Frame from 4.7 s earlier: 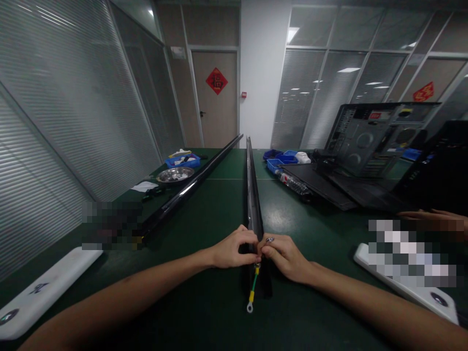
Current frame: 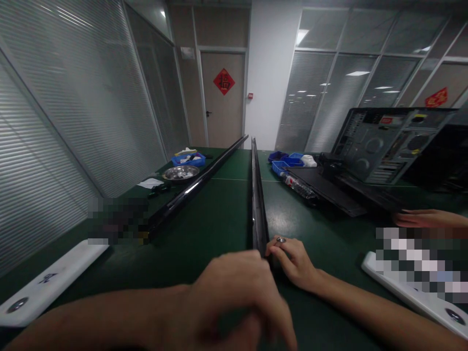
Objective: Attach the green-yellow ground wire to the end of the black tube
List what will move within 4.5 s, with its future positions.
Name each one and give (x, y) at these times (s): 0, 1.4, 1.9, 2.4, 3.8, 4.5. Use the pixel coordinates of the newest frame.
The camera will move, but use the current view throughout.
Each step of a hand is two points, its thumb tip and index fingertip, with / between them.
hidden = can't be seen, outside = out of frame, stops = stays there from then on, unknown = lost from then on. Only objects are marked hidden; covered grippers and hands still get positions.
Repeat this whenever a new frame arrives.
left hand: (267, 284)/(281, 307) (263, 261)/(262, 266) stops

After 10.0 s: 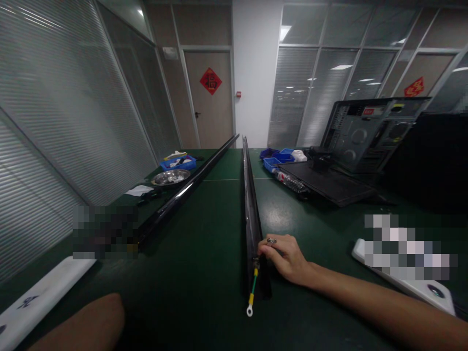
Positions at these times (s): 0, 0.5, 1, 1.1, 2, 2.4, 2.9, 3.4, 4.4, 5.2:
green-yellow ground wire with ring terminals: (254, 286) (254, 284) (259, 266) (257, 283) (254, 282) stops

